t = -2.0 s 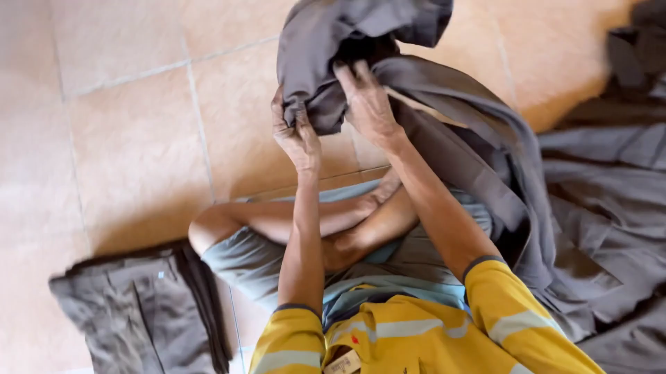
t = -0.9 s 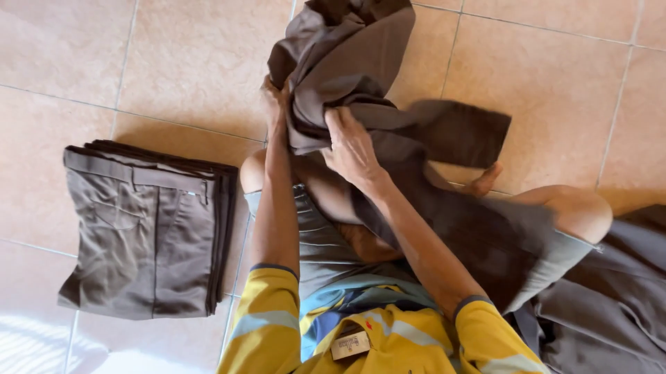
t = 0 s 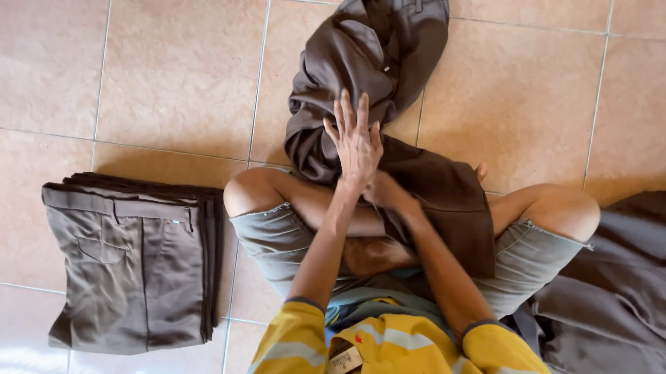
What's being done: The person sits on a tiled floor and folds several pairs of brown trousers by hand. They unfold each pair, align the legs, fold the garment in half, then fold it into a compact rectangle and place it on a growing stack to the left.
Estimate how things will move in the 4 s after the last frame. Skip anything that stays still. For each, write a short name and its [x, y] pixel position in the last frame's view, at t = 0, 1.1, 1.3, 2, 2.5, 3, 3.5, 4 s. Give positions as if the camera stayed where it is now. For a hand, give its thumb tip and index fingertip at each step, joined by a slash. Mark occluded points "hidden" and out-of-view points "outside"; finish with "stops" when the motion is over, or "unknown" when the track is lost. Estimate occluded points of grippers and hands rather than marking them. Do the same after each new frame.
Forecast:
brown trousers: [375, 125] [356, 126] [354, 137] [364, 139] [370, 127] [375, 133] [365, 138] [388, 138]
left hand: [376, 127]/[364, 96] [359, 125]/[348, 93] [354, 123]/[350, 115] [367, 114]/[364, 116] [386, 141]/[369, 116] [420, 166]/[423, 119] [298, 72]/[304, 69] [417, 85]/[414, 73]
right hand: [362, 190]/[357, 179] [385, 158]/[401, 137] [384, 186]/[397, 190] [383, 183]/[396, 158] [444, 151]/[440, 140] [434, 168]/[428, 169] [441, 176]/[467, 166] [451, 173]/[448, 159]

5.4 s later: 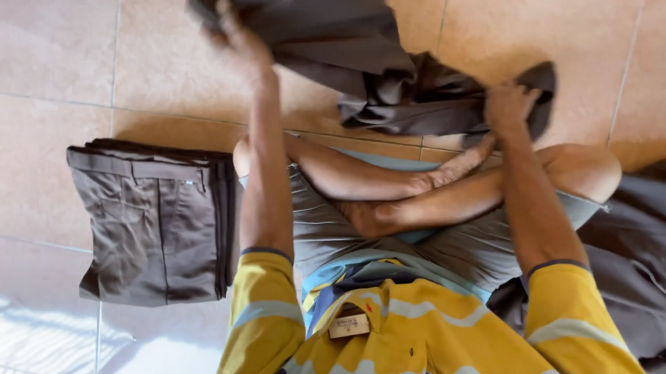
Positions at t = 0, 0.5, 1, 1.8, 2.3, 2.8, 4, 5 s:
brown trousers: [375, 62] [385, 74] [408, 79] [397, 80] [389, 89] [401, 101] [418, 89] [333, 60]
left hand: [227, 13]/[220, 11] [227, 91]/[223, 103] [233, 88]/[228, 100] [231, 91]/[230, 97] [228, 87]/[231, 92] [231, 87]/[232, 88] [254, 80]/[214, 100] outside
right hand: [495, 97]/[494, 98] [445, 110]/[450, 88] [484, 55]/[491, 38] [441, 51]/[431, 29] [468, 101]/[467, 93] [423, 147]/[412, 143] [451, 122]/[441, 118] [425, 91]/[428, 81]

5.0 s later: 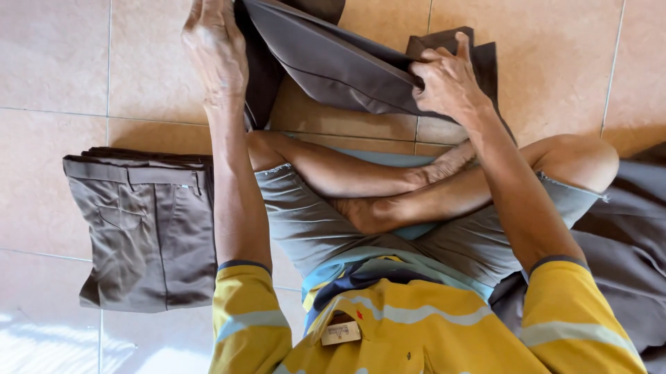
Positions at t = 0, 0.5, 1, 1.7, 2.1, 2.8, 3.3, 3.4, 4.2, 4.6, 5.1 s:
brown trousers: [323, 62] [285, 70] [285, 7] [365, 60] [352, 63] [353, 62] [355, 63] [354, 65] [356, 68] [353, 86] [354, 91]
left hand: [222, 0]/outside [164, 2]/outside outside [337, 106]/[329, 80] [319, 112]/[301, 89] [348, 98]/[314, 69] [354, 104]/[323, 66] [359, 110]/[333, 69] [354, 119]/[339, 89] [355, 124]/[356, 126] [352, 122]/[356, 127]
right hand: [416, 89]/[418, 79] [424, 128]/[415, 118] [569, 36]/outside [452, 113]/[459, 97] [479, 86]/[487, 87] [497, 90]/[507, 98] [511, 90]/[522, 76] [489, 78]/[519, 54] [495, 85]/[508, 88] [514, 72]/[516, 83] [516, 80]/[524, 83]

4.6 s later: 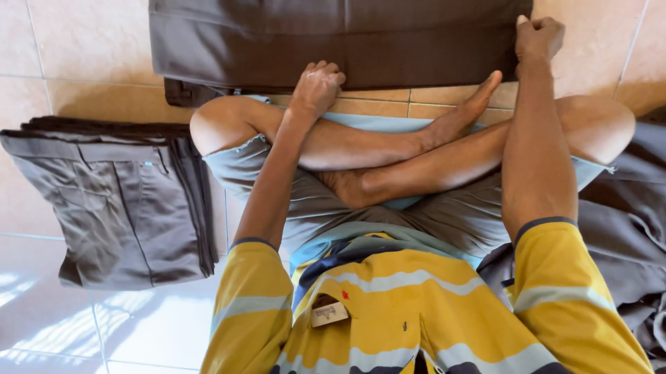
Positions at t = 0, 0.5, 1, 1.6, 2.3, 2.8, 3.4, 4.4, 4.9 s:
brown trousers: [333, 36] [334, 42] [294, 44] [306, 22] [364, 11] [339, 9] [298, 8] [368, 11] [360, 9]
left hand: [336, 85]/[337, 87] [332, 83]/[338, 89] [345, 86]/[347, 81] [350, 96]/[351, 74] [353, 78]/[350, 56] [298, 41]/[298, 45] [314, 56]/[302, 51] [412, 57]/[390, 52] [376, 59]/[366, 55]
right hand: [523, 15]/[524, 30] [525, 25]/[534, 31] outside [442, 17]/[452, 20] [474, 31]/[500, 16] [473, 6]/outside [443, 21]/[455, 30] [504, 39]/[518, 36] [533, 15]/[559, 18]

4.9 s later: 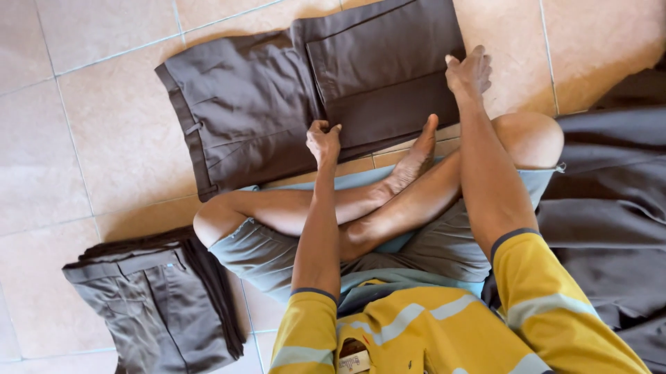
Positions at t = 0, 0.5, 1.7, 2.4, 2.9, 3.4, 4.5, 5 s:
brown trousers: [312, 93] [319, 92] [276, 103] [304, 88] [298, 101] [294, 101] [281, 78] [298, 94]
left hand: [338, 125]/[329, 124] [340, 124]/[333, 121] [325, 151]/[336, 138] [303, 135]/[297, 139] [251, 146]/[245, 151] [247, 146]/[239, 151] [315, 152]/[309, 132] [315, 163]/[310, 152]
right hand: [453, 55]/[477, 50] [470, 63]/[480, 57] [216, 104]/[225, 95] [377, 93]/[390, 97] [363, 101]/[383, 94] [335, 110]/[344, 84] [367, 112]/[357, 116] [338, 134]/[352, 128]

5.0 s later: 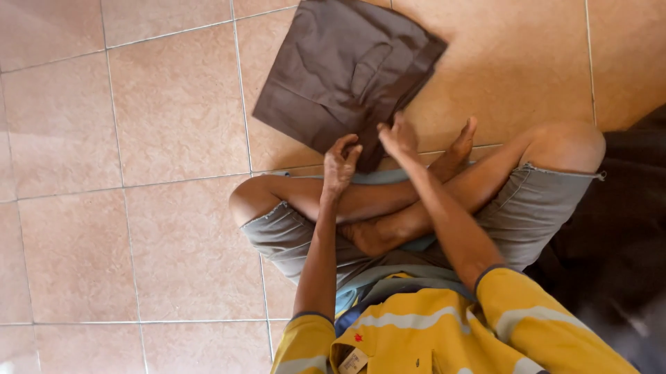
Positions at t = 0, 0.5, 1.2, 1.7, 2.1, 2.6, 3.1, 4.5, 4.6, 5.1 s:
brown trousers: [349, 78] [367, 67] [388, 72] [384, 67] [378, 65] [375, 69] [371, 67] [357, 80] stops
left hand: [357, 147]/[354, 136] [312, 128]/[299, 130] [387, 157]/[384, 161] [315, 104]/[310, 99] [305, 108]/[296, 99] [299, 101]/[287, 97] [296, 100]/[291, 92] [298, 107]/[289, 108] [292, 104]/[278, 103] [341, 125]/[307, 103]
right hand: [382, 121]/[395, 117] [438, 92]/[447, 88] [401, 114]/[419, 90] [377, 133]/[399, 104] [374, 134]/[398, 104] [376, 134]/[399, 104] [375, 133]/[398, 103] [371, 147]/[371, 142] [390, 124]/[396, 123] [435, 97]/[444, 94]

